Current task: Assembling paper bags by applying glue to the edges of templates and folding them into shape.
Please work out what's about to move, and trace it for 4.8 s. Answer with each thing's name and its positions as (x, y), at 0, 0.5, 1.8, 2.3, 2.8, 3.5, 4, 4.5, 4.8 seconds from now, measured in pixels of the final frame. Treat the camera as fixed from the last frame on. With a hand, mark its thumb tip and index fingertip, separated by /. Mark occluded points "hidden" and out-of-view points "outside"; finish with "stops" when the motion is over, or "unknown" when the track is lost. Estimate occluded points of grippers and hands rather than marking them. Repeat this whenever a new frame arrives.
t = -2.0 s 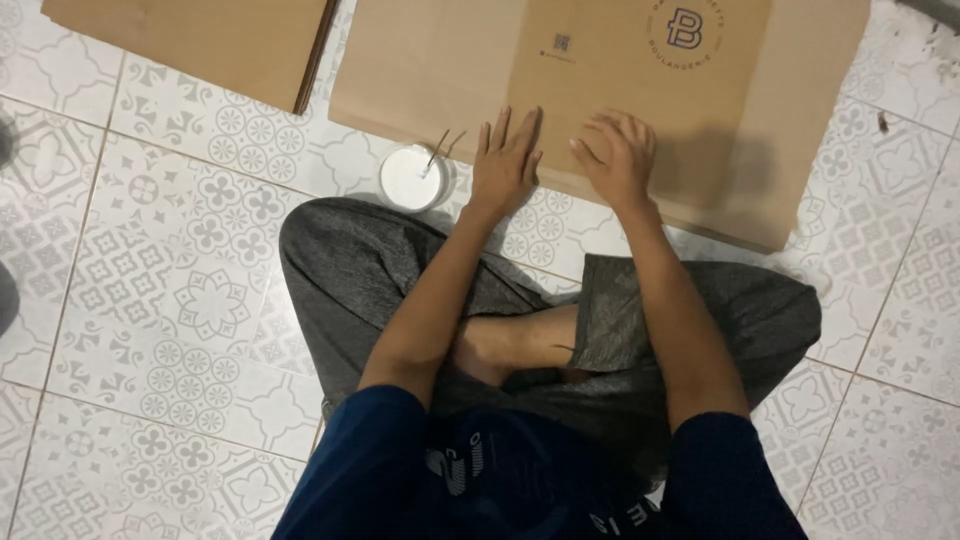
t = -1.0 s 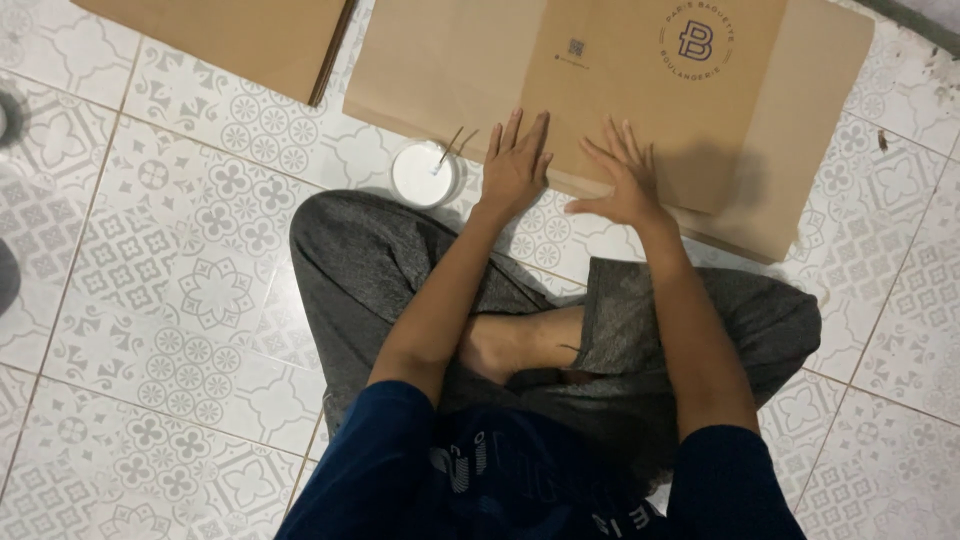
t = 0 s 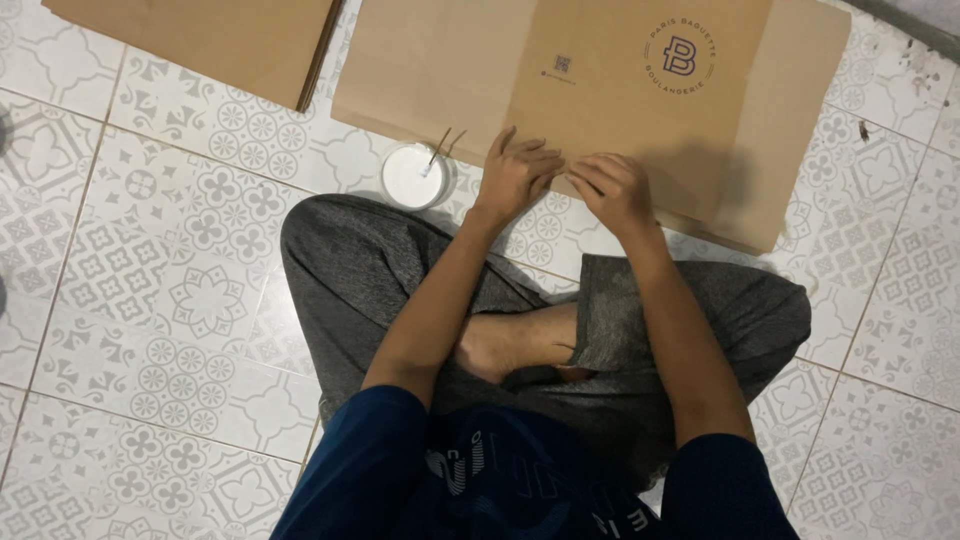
folded brown paper bag with logo: (633, 93) (629, 94) (627, 79) (611, 82) (638, 73) outside outside outside outside
left hand: (556, 173)/(560, 165) (550, 171)/(558, 166) (525, 157)/(466, 141) (526, 151)/(475, 149) (544, 160)/(516, 127) (66, 57)/outside (93, 71)/(59, 59) (187, 36)/(188, 47) (413, 28)/(413, 36)
right hand: (570, 175)/(570, 169) (565, 171)/(562, 170) (689, 173)/(718, 165) (668, 177)/(690, 169) (703, 185)/(719, 168) (269, 70)/(286, 42) (236, 85)/(274, 79) (490, 60)/(488, 21) (710, 165)/(714, 142)

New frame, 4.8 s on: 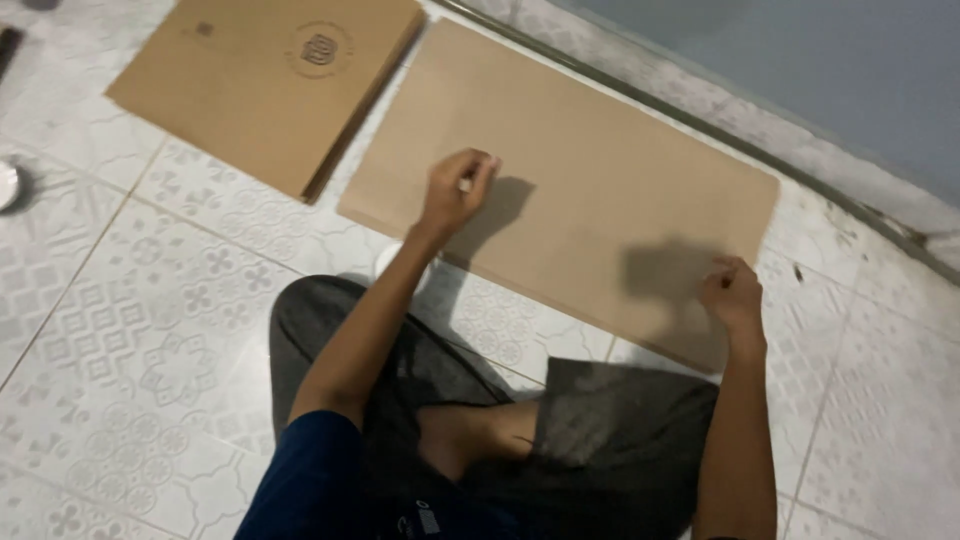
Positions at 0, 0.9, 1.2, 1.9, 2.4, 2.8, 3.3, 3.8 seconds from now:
brown paper bag template sheet: (562, 192) (562, 192) (628, 200) (667, 233) (680, 219) (628, 209) (613, 213) (611, 210)
left hand: (495, 161)/(493, 165) (590, 304)/(593, 265) (588, 304)/(586, 271) (587, 322)/(601, 309) (603, 311)/(614, 300) (582, 270)/(580, 273) (573, 261)/(565, 239) (564, 261)/(562, 229)
right hand: (716, 279)/(716, 261) (745, 314)/(758, 306) (772, 314)/(780, 313) (828, 349)/(832, 351) (650, 275)/(663, 258) (599, 300)/(603, 281) (643, 245)/(673, 223) (683, 239)/(715, 227)

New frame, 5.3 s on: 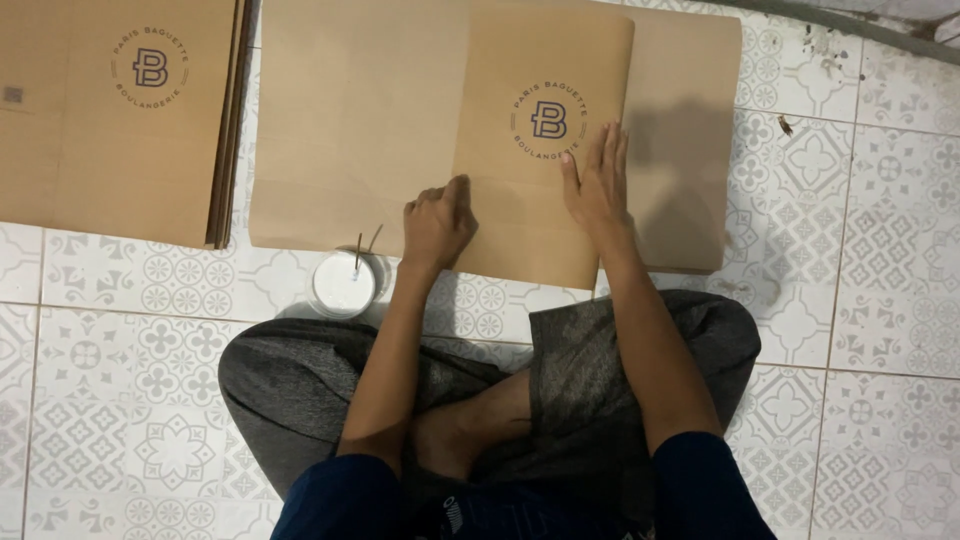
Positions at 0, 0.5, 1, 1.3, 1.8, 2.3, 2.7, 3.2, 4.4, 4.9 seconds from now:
brown paper bag template sheet: (502, 143) (505, 140) (503, 137) (505, 132) (504, 131) (511, 143) (511, 149) (498, 140) (527, 165) (530, 170)
left hand: (461, 211)/(463, 185) (564, 247)/(568, 206) (564, 253)/(566, 212) (567, 247)/(565, 207) (571, 248)/(560, 202) (579, 266)/(569, 216) (579, 303)/(583, 244) (575, 297)/(576, 245) (469, 225)/(467, 233) (475, 229)/(461, 246)
right hand: (564, 156)/(603, 127) (565, 154)/(599, 126) (563, 105)/(598, 68) (568, 90)/(602, 55) (583, 72)/(610, 32) (566, 166)/(581, 119) (575, 200)/(599, 156) (593, 177)/(597, 179) (562, 186)/(561, 181) (542, 201)/(538, 194)

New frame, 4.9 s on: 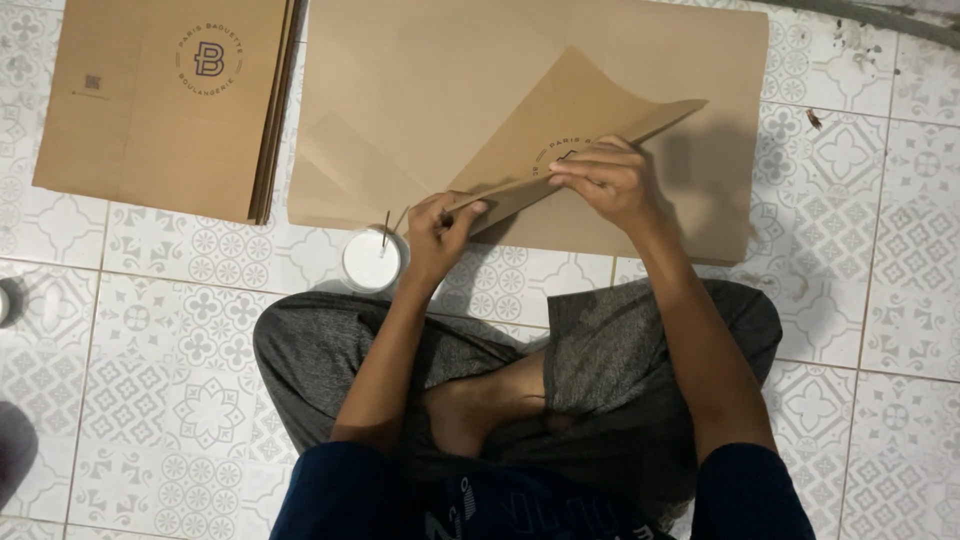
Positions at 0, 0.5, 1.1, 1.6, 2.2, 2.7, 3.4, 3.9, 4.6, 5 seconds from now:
brown paper bag template sheet: (543, 144) (541, 140) (526, 141) (525, 148) (524, 158) (512, 96) (521, 101) (529, 111) stops
left hand: (488, 200)/(475, 218) (496, 202)/(466, 163) (526, 216)/(526, 219) (523, 213)/(526, 216) (571, 286)/(575, 280) (584, 217)/(580, 210) (587, 240)/(582, 218) (570, 225)/(572, 212) (579, 242)/(569, 238) (569, 239)/(572, 254)
right hand: (556, 176)/(552, 169) (555, 177)/(552, 173) (563, 196)/(563, 196) (541, 207)/(542, 207) (624, 188)/(659, 153) (595, 190)/(617, 158) (605, 187)/(602, 179) (596, 207)/(607, 178) (589, 217)/(604, 171) (588, 216)/(601, 176)

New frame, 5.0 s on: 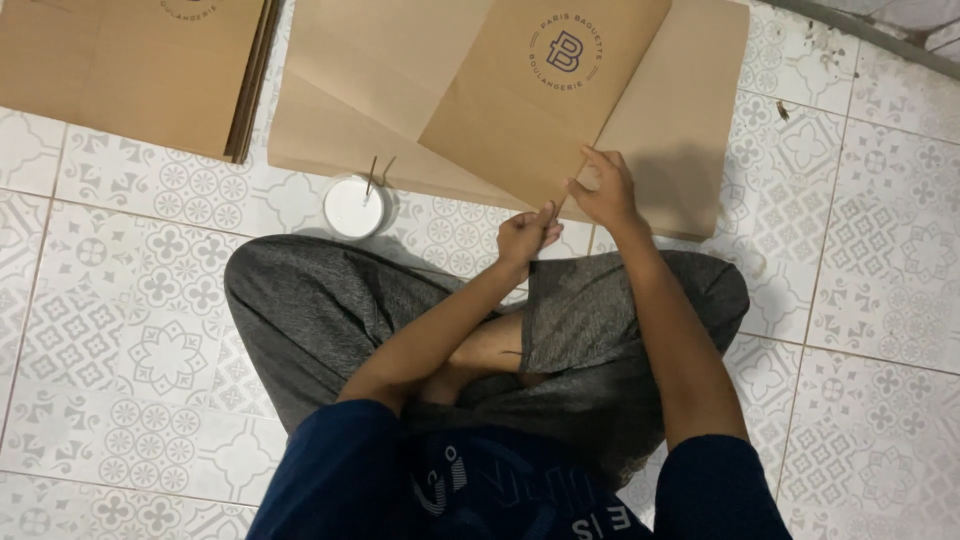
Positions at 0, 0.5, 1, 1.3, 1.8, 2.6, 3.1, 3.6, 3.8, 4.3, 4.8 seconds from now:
brown paper bag template sheet: (518, 72) (509, 75) (506, 69) (506, 66) (512, 67) (508, 85) (498, 104) (493, 105) (492, 106) (515, 74) (516, 83)
left hand: (549, 206)/(550, 222) (549, 192)/(539, 179) (563, 186)/(545, 178) (565, 192)/(551, 188) (564, 194)/(550, 197) (551, 226)/(537, 225) (519, 251)/(506, 250) (509, 254)/(500, 254) (523, 243)/(510, 243) (558, 206)/(545, 206) (570, 210)/(550, 218)
right hand: (568, 186)/(582, 148) (565, 168)/(572, 150) (562, 173)/(576, 141) (560, 170)/(594, 126) (562, 172)/(600, 150) (602, 109)/(626, 108) (641, 89)/(655, 90) (646, 69)/(658, 72) (644, 69)/(663, 79) (594, 154)/(591, 163) (572, 194)/(569, 202)

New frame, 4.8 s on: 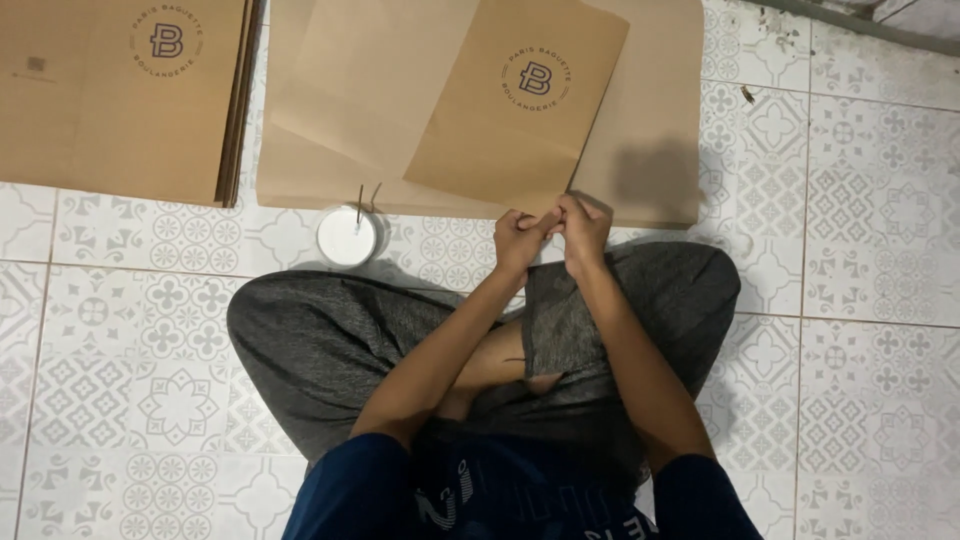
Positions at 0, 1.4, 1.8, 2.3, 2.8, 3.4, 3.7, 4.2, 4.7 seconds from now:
brown paper bag template sheet: (492, 96) (495, 104) (497, 110) (498, 118) (497, 126) (502, 61) (520, 73) (524, 84) (534, 92)
left hand: (558, 212)/(540, 221) (551, 246)/(543, 238) (549, 251)/(540, 246) (537, 270)/(531, 260) (518, 282)/(514, 271) (578, 188)/(564, 196) (600, 222)/(583, 228) (455, 179)/(418, 143) (427, 171)/(397, 158)
right hand: (558, 196)/(556, 204) (586, 149)/(590, 161) (598, 143)/(603, 150) (624, 115)/(631, 124) (659, 84)/(664, 97) (585, 133)/(625, 110) (608, 160)/(626, 127) (688, 156)/(692, 148) (702, 160)/(704, 148)

